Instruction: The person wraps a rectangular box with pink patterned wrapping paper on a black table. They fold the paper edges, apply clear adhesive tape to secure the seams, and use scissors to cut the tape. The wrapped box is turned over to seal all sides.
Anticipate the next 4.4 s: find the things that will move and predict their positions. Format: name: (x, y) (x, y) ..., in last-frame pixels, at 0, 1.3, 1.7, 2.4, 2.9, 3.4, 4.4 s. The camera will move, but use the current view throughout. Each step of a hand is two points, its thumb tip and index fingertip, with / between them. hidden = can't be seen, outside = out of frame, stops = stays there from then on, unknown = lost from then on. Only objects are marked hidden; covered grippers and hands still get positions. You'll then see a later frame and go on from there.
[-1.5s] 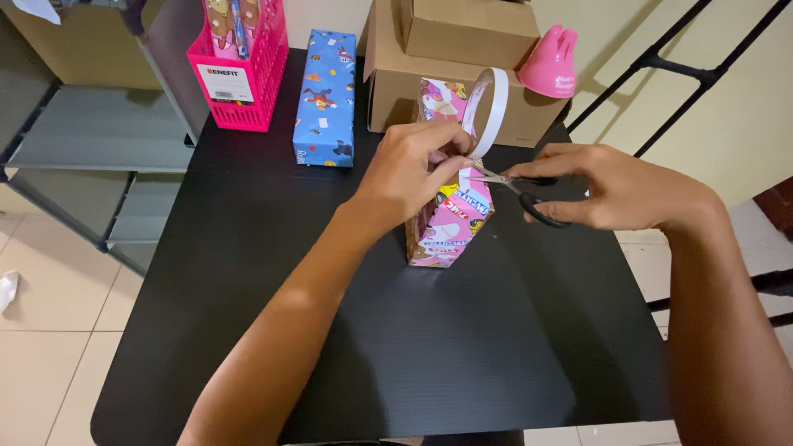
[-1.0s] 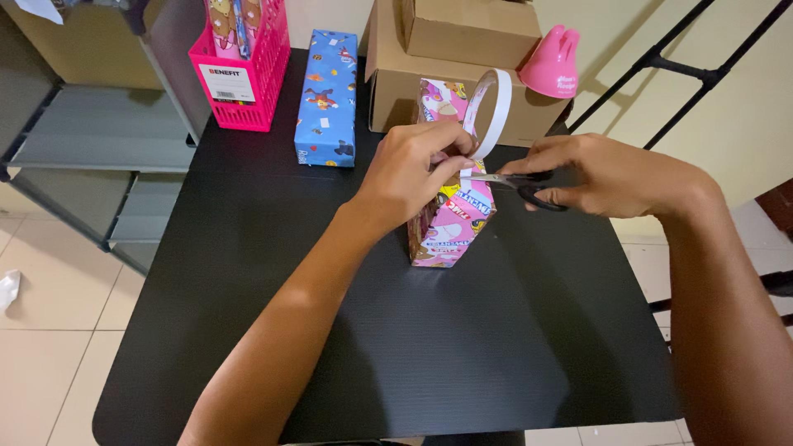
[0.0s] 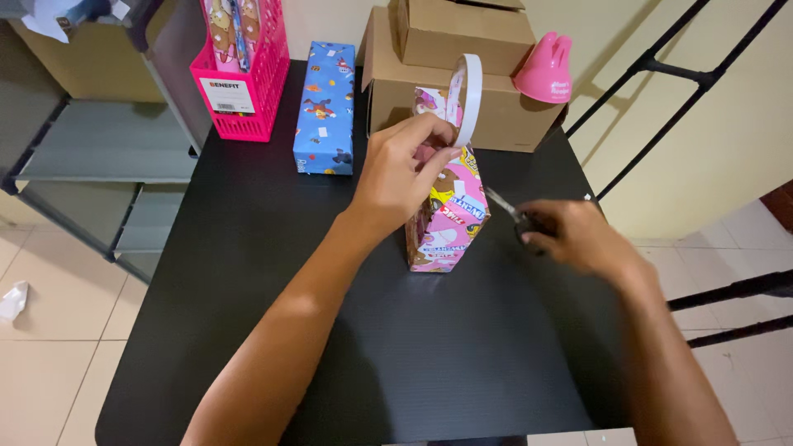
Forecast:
box wrapped in pink patterned paper: (446, 198) (447, 199) (449, 193) (430, 184) (431, 188) (443, 212) (462, 198)
white tape roll: (465, 100) (459, 102) (447, 98) (428, 94) (406, 92) (422, 115) (406, 141)
black-handled scissors: (518, 219) (532, 245) (532, 245) (532, 245) (532, 245) hidden hidden
left hand: (458, 151)/(449, 143) (457, 151)/(449, 143) (447, 146)/(436, 138) (436, 140)/(428, 134) (417, 134)/(407, 129) (434, 152)/(422, 148) (418, 167)/(417, 149)
right hand: (525, 239)/(521, 211) (450, 229)/(460, 179) (426, 252)/(489, 164) (415, 257)/(457, 188) (446, 245)/(459, 184) (462, 263)/(460, 202) (479, 243)/(509, 169)

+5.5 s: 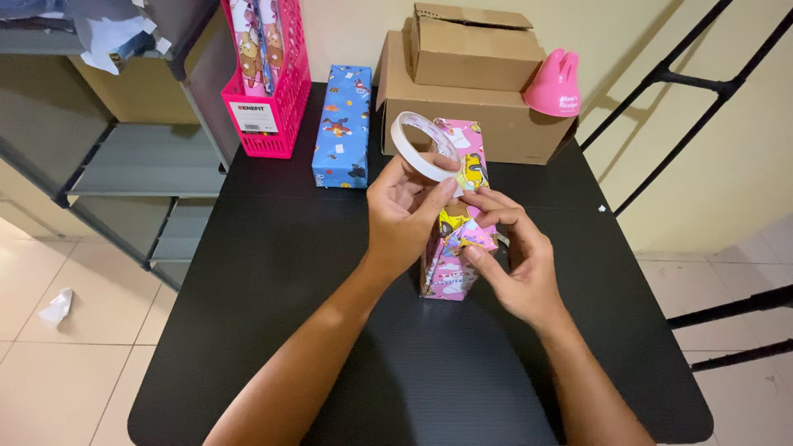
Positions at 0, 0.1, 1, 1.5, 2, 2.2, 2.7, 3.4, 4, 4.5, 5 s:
white tape roll: (425, 147) (426, 148) (441, 148) (457, 167) (459, 172) (466, 173) (474, 169) (478, 168) (467, 165) (472, 160) (476, 158)
left hand: (449, 183)/(445, 160) (449, 183)/(444, 160) (455, 187)/(449, 173) (465, 207)/(460, 193) (465, 209)/(455, 199) (467, 213)/(455, 202) (468, 215)/(458, 203) (471, 217)/(465, 204) (474, 212)/(461, 200) (471, 206)/(461, 190) (473, 207)/(463, 192)
right hand: (466, 249)/(475, 225) (464, 247)/(474, 228) (473, 229)/(475, 221) (471, 230)/(469, 224) (472, 231)/(488, 220) (471, 232)/(484, 221) (467, 236)/(470, 227) (467, 234)/(467, 227) (468, 235)/(466, 229) stops

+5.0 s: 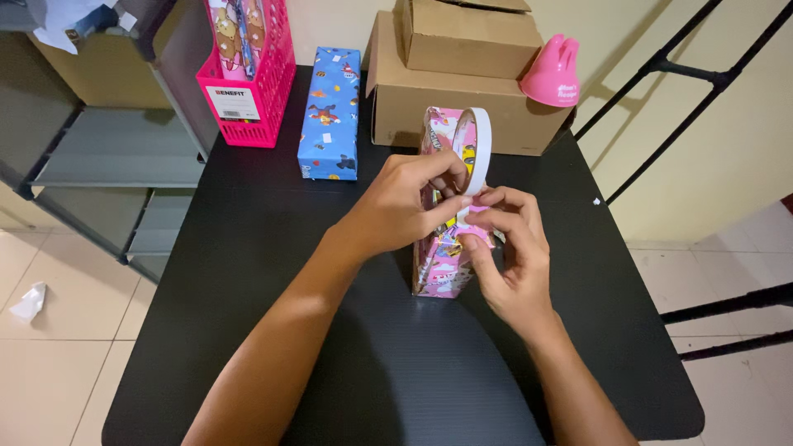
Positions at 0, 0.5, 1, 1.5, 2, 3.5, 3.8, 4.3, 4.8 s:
right hand: (464, 238)/(468, 220) (458, 244)/(465, 216) (446, 253)/(460, 220) stops

